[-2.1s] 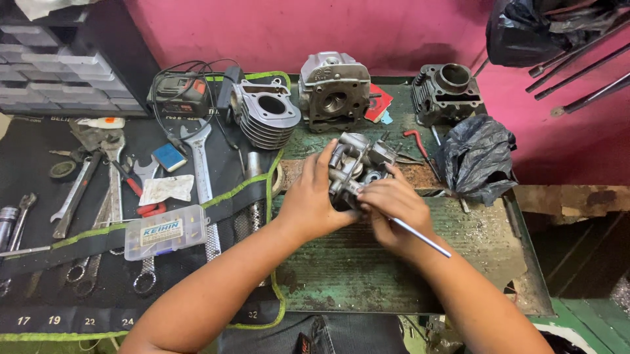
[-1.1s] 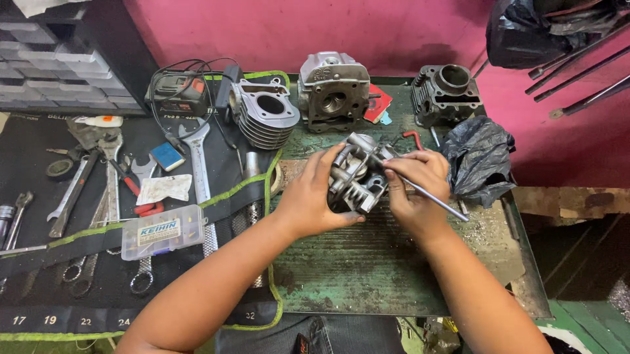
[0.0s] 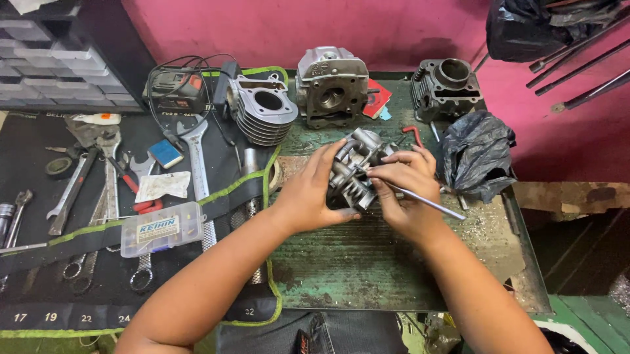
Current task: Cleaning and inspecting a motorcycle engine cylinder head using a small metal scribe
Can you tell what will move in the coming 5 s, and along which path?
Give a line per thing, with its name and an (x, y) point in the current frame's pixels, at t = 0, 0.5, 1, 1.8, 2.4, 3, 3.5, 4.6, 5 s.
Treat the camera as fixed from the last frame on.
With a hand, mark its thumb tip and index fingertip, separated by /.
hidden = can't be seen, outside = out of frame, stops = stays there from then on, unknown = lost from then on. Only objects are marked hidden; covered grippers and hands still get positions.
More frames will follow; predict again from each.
thin metal scribe: (412, 195) (419, 192) (424, 189) (415, 200) (420, 188) (412, 198) (383, 229) (424, 187) (426, 185)
right hand: (372, 175)/(367, 176) (375, 176)/(373, 175) (384, 171)/(379, 170) (375, 181)/(370, 180) (386, 169)/(381, 168) (369, 181)/(367, 178) (346, 206)/(342, 202) (388, 165)/(390, 167) (395, 158)/(395, 161)

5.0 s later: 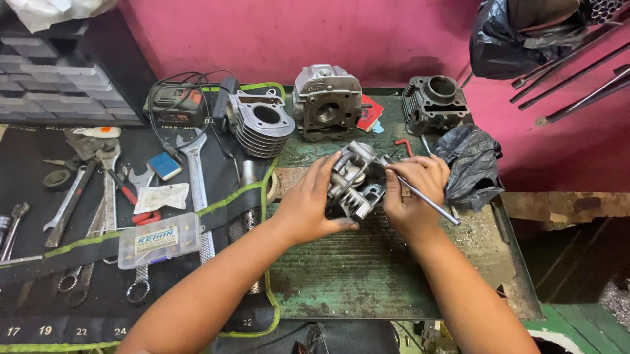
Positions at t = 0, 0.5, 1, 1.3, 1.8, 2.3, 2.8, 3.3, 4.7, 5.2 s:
thin metal scribe: (418, 194) (413, 191) (413, 194) (416, 188) (413, 197) (418, 195) (415, 193) (428, 202) (411, 205) (414, 200)
right hand: (388, 168)/(388, 171) (382, 175)/(384, 179) (383, 173)/(380, 175) (383, 172)/(383, 175) (380, 174)/(379, 176) (386, 171)/(384, 172) (381, 177)/(381, 179) (393, 174)/(389, 172) (370, 185)/(368, 184) (373, 184)/(371, 182)

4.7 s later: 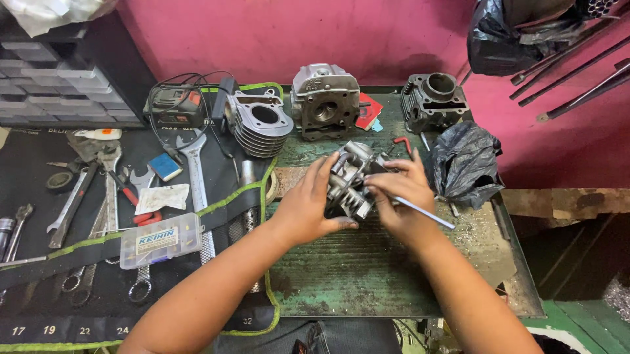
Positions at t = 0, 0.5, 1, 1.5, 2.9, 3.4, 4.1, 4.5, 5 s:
thin metal scribe: (408, 204) (410, 199) (426, 187) (411, 196) (406, 204) (425, 200) (405, 195) (399, 203) (389, 218)
left hand: (354, 224)/(337, 150) (354, 226)/(338, 151) (355, 228)/(339, 153) (354, 224)/(334, 149) (355, 231)/(343, 156) (348, 230)/(345, 156) (355, 229)/(335, 158) (355, 225)/(333, 165) (348, 214)/(330, 152)
right hand: (366, 183)/(365, 183) (369, 183)/(368, 180) (381, 172)/(383, 171) (368, 181)/(370, 180) (368, 183)/(368, 180) (388, 174)/(381, 170) (393, 169)/(385, 157) (383, 176)/(381, 170) (366, 195)/(379, 189)

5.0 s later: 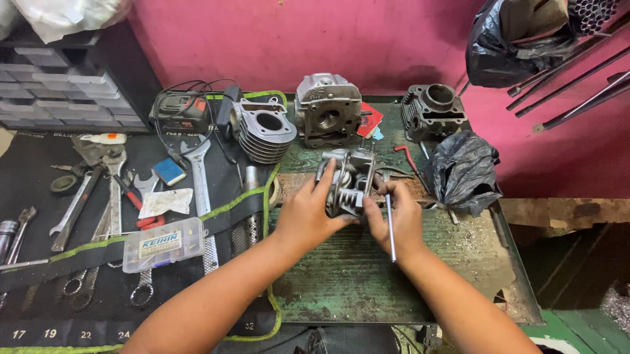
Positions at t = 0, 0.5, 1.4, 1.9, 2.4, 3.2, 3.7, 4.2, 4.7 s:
thin metal scribe: (391, 224) (401, 220) (402, 225) (403, 227) (403, 225) (436, 216) (443, 225) (412, 229) (401, 232)
left hand: (351, 220)/(334, 159) (358, 206)/(324, 157) (346, 197)/(319, 155) (347, 210)/(328, 151) (356, 220)/(339, 161) (351, 210)/(331, 154) (349, 208)/(327, 156) (346, 190)/(324, 136) (339, 191)/(353, 169)
right hand: (368, 201)/(381, 196) (372, 195)/(387, 195) (373, 201)/(391, 198) (377, 201)/(395, 200) (378, 202)/(392, 198) (407, 207)/(389, 202) (406, 223)/(388, 218) (380, 216)/(377, 210) (374, 218)/(371, 211)

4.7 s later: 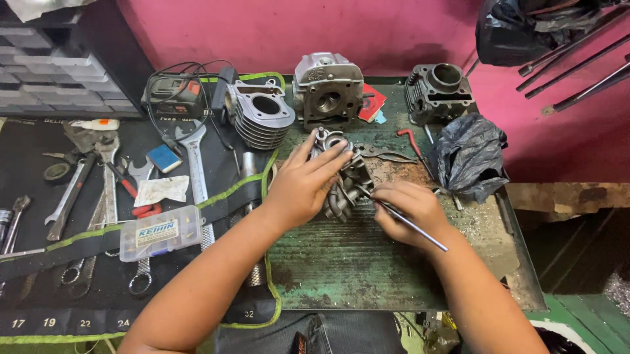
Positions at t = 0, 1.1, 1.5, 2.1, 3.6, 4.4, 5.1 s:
thin metal scribe: (403, 219) (397, 230) (397, 225) (387, 218) (385, 228) (377, 230) (375, 231)
left hand: (338, 177)/(353, 154) (353, 223)/(350, 150) (357, 224)/(353, 156) (357, 224)/(354, 159) (355, 233)/(360, 168) (345, 230)/(357, 166) (342, 225)/(357, 165)
right hand: (375, 205)/(372, 198) (362, 212)/(361, 209) (362, 209)/(358, 205) (361, 204)/(357, 201) (365, 200)/(355, 196) (357, 206)/(353, 199) (360, 211)/(357, 205)

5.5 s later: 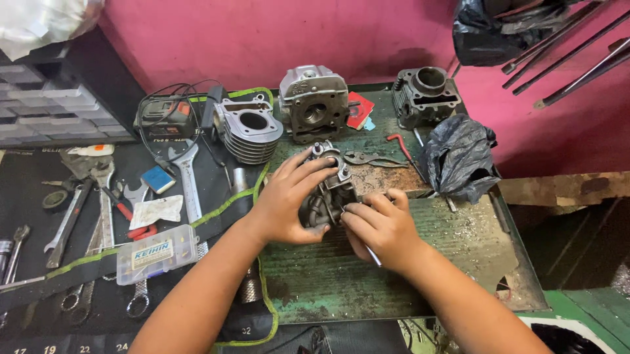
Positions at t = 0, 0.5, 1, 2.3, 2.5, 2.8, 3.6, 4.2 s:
thin metal scribe: (363, 241) (369, 238) (373, 233) (373, 231) (373, 227) (376, 228) (374, 222) (363, 236)

